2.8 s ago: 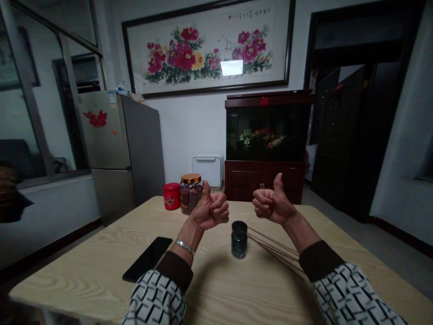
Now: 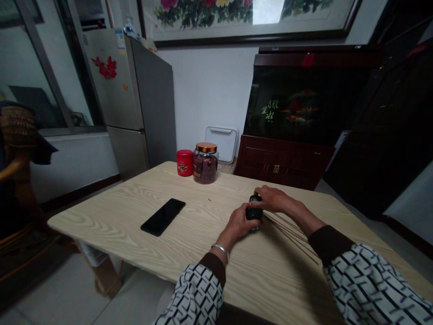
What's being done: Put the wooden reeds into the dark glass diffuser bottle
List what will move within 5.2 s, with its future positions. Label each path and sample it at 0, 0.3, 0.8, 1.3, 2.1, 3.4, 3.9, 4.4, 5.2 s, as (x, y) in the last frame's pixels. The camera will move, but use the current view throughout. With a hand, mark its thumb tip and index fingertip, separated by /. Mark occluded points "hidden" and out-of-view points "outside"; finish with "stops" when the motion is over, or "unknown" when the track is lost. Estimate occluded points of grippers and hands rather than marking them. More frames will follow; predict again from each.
dark round bottle lid: (256, 200) (252, 201) (264, 193) (262, 241) (260, 245) stops
thin wooden reed: hidden hidden hidden hidden (279, 223) (276, 174) (257, 180) stops
thin wooden reed: hidden hidden hidden hidden hidden hidden hidden (275, 222) (295, 185)
right hand: (251, 206)/(253, 194) (252, 210)/(250, 195) (261, 202)/(264, 189) (268, 254)/(259, 234) (292, 235)/(291, 238) (265, 189)/(266, 190) (271, 203)/(270, 207) (279, 223)/(279, 226) (293, 186)/(295, 188)

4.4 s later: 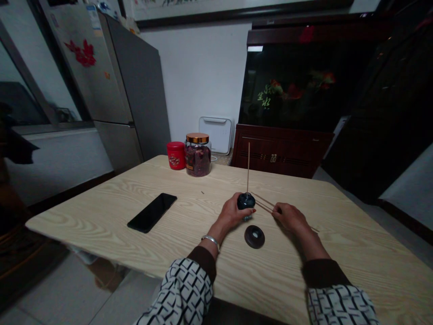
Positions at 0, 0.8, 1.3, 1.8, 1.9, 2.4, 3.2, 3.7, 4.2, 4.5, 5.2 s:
thin wooden reed: (271, 211) (290, 172) (260, 171) (251, 171) (251, 171) (251, 171) hidden hidden hidden hidden hidden
thin wooden reed: hidden hidden hidden (273, 212) (273, 213) (278, 185) (281, 163) (252, 168) stops
thin wooden reed: hidden hidden hidden hidden hidden hidden hidden hidden (275, 216) (273, 203) (284, 160)
right hand: (275, 212)/(275, 215) (287, 173)/(290, 175) (255, 179)/(257, 180) (278, 207)/(277, 210) (279, 212)/(278, 214) (281, 192)/(281, 193) (272, 171)/(273, 170) (256, 186)/(256, 187) (277, 216)/(277, 219) (277, 203)/(277, 206) (274, 169)/(276, 166)

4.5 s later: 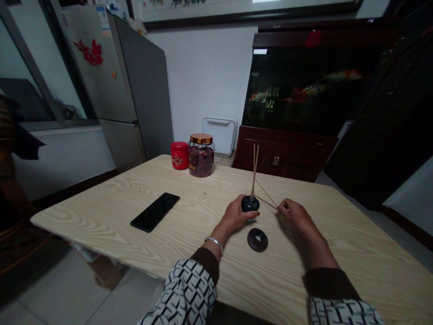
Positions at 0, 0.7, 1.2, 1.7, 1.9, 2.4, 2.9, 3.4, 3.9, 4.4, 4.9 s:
thin wooden reed: (276, 206) (289, 164) (280, 159) (259, 169) stops
thin wooden reed: hidden hidden hidden hidden hidden (283, 214) (303, 171) (274, 166) (254, 173) stops
thin wooden reed: hidden hidden hidden hidden hidden hidden (276, 211) (276, 211) (276, 211) (278, 211) (299, 168)
right hand: (280, 206)/(280, 210) (279, 172)/(282, 169) (269, 172)/(271, 169) (260, 193)/(260, 193) (279, 204)/(279, 205) (287, 214)/(285, 216) (300, 173)/(302, 170) (269, 172)/(271, 170) (271, 196)/(270, 195) (287, 213)/(285, 215) (293, 174)/(295, 174)

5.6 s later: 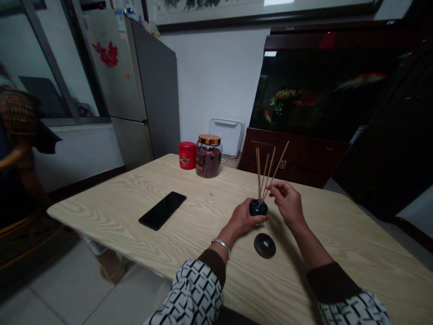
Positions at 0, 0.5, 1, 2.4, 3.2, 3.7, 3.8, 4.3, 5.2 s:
dark glass diffuser bottle: (258, 211) (258, 211) (259, 199) (284, 192) (261, 190) (257, 202) stops
left hand: (267, 219)/(259, 204) (264, 219)/(259, 203) (251, 212)/(249, 199) (256, 182)/(243, 139) (251, 203)/(248, 193) (264, 214)/(256, 193) (264, 214)/(258, 194) stops
right hand: (271, 186)/(271, 187) (258, 209)/(261, 198) (256, 196)/(261, 189) (361, 177)/(348, 141) (261, 190)/(268, 181) (255, 191)/(254, 190) (255, 186)/(253, 189) (299, 203)/(301, 206) (292, 239)/(292, 243)

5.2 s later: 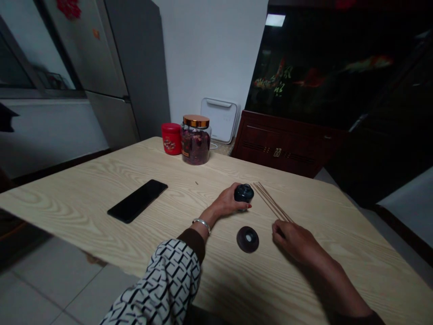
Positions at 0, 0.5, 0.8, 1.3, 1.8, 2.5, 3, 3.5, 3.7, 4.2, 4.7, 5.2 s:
dark round bottle lid: (248, 239) (248, 239) (261, 187) (247, 179) (246, 180) (245, 181) (242, 181) (244, 180) (244, 181) (242, 182) (242, 183) (246, 183)
right hand: (277, 233)/(277, 237) (253, 256)/(242, 225) (253, 196)/(259, 183) (246, 183)/(248, 170) (238, 182)/(243, 173) (237, 179)/(241, 173) (236, 183)/(238, 174) (240, 184)/(252, 179) (239, 182)/(246, 170) (242, 181)/(246, 162) (247, 191)/(241, 172) (244, 189)/(243, 178)

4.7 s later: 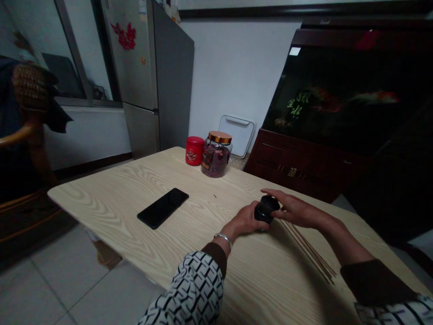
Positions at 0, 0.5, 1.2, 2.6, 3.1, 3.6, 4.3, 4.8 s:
dark glass diffuser bottle: (263, 216) (265, 217) (310, 245) (264, 213) stops
dark round bottle lid: (269, 203) (274, 204) (316, 219) (273, 200) (273, 202) (271, 200) (291, 190) (276, 259)
left hand: (271, 229)/(265, 208) (270, 230)/(267, 207) (298, 109)/(294, 166) (273, 224)/(268, 207) unknown
right hand: (271, 212)/(265, 191) (268, 209)/(266, 197) outside/(383, 172) (271, 211)/(265, 198) (266, 215)/(258, 189) (266, 211)/(265, 193) (281, 202)/(283, 188) (274, 271)/(280, 253)

